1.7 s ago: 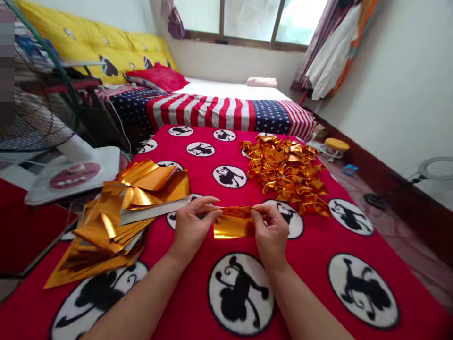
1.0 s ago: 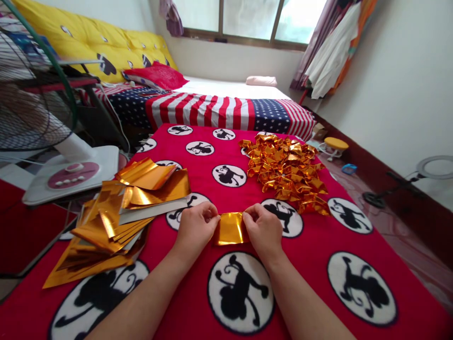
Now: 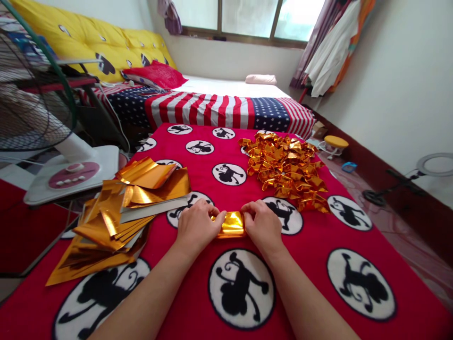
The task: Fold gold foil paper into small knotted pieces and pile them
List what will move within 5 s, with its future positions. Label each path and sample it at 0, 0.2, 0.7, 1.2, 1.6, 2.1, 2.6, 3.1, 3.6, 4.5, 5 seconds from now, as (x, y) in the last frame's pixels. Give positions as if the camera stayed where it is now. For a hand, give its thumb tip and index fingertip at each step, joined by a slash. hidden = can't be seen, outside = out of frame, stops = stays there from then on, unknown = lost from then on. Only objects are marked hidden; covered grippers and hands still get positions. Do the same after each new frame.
gold foil paper sheet: (231, 224) (232, 225) (231, 226) (232, 225) (229, 225) (223, 228) (227, 227) (216, 222) (227, 225) (228, 221) (224, 229)
left hand: (222, 212)/(218, 219) (226, 213)/(218, 218) (223, 213)/(217, 217) (221, 213)/(217, 217) (221, 213)/(217, 218) (220, 214)/(217, 218) (222, 210)/(222, 211) (266, 241)/(252, 205) (234, 224)/(225, 201) (222, 213)/(218, 213) (229, 214)/(228, 213)
right hand: (248, 211)/(242, 212) (248, 212)/(242, 213) (230, 210)/(243, 210) (248, 210)/(248, 211) (233, 213)/(232, 196) (206, 257)/(224, 214) (220, 252)/(233, 215) (225, 249)/(226, 217) (222, 250)/(232, 215) (235, 212)/(234, 209) (231, 218)/(232, 219)

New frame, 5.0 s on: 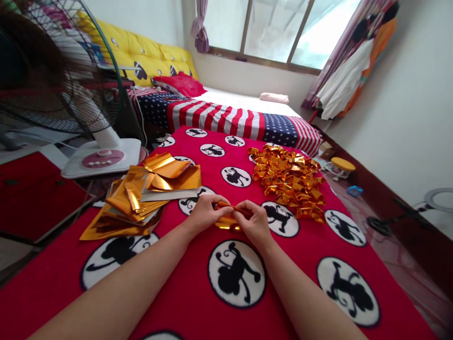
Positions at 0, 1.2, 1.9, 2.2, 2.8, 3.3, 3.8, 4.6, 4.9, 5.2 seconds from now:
gold foil paper sheet: (227, 220) (232, 215) (235, 204) (234, 205) (233, 200) (233, 205) (232, 206) (234, 209) (250, 188) (244, 194)
left hand: (233, 208)/(232, 208) (232, 203)/(230, 204) (237, 198)/(238, 187) (233, 201)/(235, 189) (226, 197)/(230, 183) (228, 198)/(232, 187) (231, 195)/(233, 196) (234, 196)/(230, 203) (231, 186)/(225, 196) (236, 191)/(237, 200)
right hand: (235, 212)/(235, 213) (235, 208)/(241, 198) (240, 196)/(244, 187) (238, 199)/(243, 190) (244, 198)/(247, 189) (244, 197)/(245, 191) (241, 198)/(238, 197) (243, 197)/(245, 197) (260, 189)/(263, 186) (254, 192)/(254, 192)

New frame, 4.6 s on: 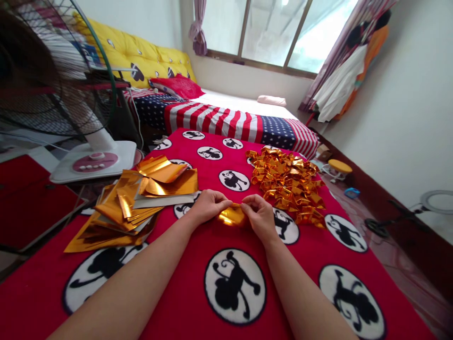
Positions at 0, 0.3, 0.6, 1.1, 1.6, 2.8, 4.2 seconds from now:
gold foil paper sheet: (232, 214) (248, 193) (242, 199) (234, 196) (226, 198) (231, 200) (228, 208)
left hand: (232, 201)/(228, 209) (229, 191)/(223, 201) (235, 197)/(235, 206) (234, 194)/(233, 200) (226, 188)/(226, 192) (226, 188)/(229, 185) (225, 185)/(228, 186)
right hand: (242, 202)/(244, 203) (259, 194)/(262, 190) (253, 197)/(253, 197) (249, 204)/(243, 201) (244, 207)/(238, 201) (247, 198)/(253, 191) (242, 202)/(248, 191)

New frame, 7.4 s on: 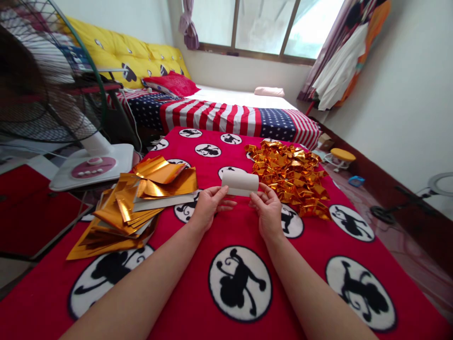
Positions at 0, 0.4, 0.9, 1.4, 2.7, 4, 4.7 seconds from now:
gold foil paper sheet: (240, 183) (240, 188) (235, 190) (235, 190) (236, 198) (238, 194) (237, 189)
left hand: (231, 187)/(231, 190) (221, 196)/(221, 171) (229, 187)/(228, 188) (229, 186)/(229, 187) (230, 189)/(223, 178) (232, 191)/(224, 182) (229, 190)/(229, 188)
right hand: (252, 193)/(259, 185) (256, 191)/(262, 186) (260, 188)/(256, 188) (258, 190)/(256, 187) (253, 194)/(253, 191) (252, 197)/(249, 198) (242, 201)/(240, 197)

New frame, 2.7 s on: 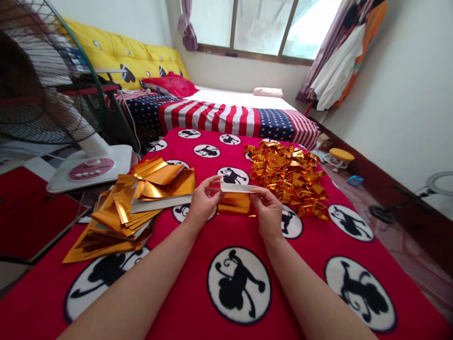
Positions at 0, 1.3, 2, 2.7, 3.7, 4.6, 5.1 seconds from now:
gold foil paper sheet: (235, 198) (237, 195) (235, 189) (242, 191) (242, 193) (232, 193) (229, 195)
left hand: (228, 190)/(222, 179) (231, 191)/(222, 183) (228, 190)/(228, 188) (227, 195)/(234, 195) (236, 204)/(236, 195) (227, 187)/(227, 183) (228, 189)/(220, 181)
right hand: (252, 194)/(252, 191) (251, 198)/(248, 198) (241, 201)/(239, 198) (256, 194)/(256, 183) (257, 191)/(259, 183) (246, 197)/(244, 198) (247, 201)/(250, 181)

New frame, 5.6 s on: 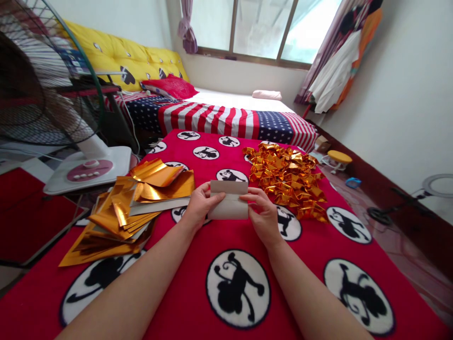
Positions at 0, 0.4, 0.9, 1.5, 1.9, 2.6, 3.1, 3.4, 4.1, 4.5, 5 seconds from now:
gold foil paper sheet: (229, 199) (230, 201) (238, 197) (233, 201) (234, 203) (233, 204) (233, 198) (237, 194) stops
left hand: (228, 193)/(223, 186) (227, 194)/(220, 183) (225, 203)/(234, 187) (228, 213)/(233, 212) (226, 204)/(225, 203) (225, 205)/(223, 193) (232, 201)/(229, 199) (233, 195)/(228, 195) (234, 194)/(231, 198) (236, 198)/(232, 198) (237, 201)/(232, 196)
right hand: (247, 205)/(240, 198) (244, 206)/(239, 202) (249, 202)/(247, 196) (250, 210)/(247, 212) (248, 209)/(251, 217) (245, 208)/(246, 209) (245, 199)/(247, 195) (247, 196)/(246, 202) stops

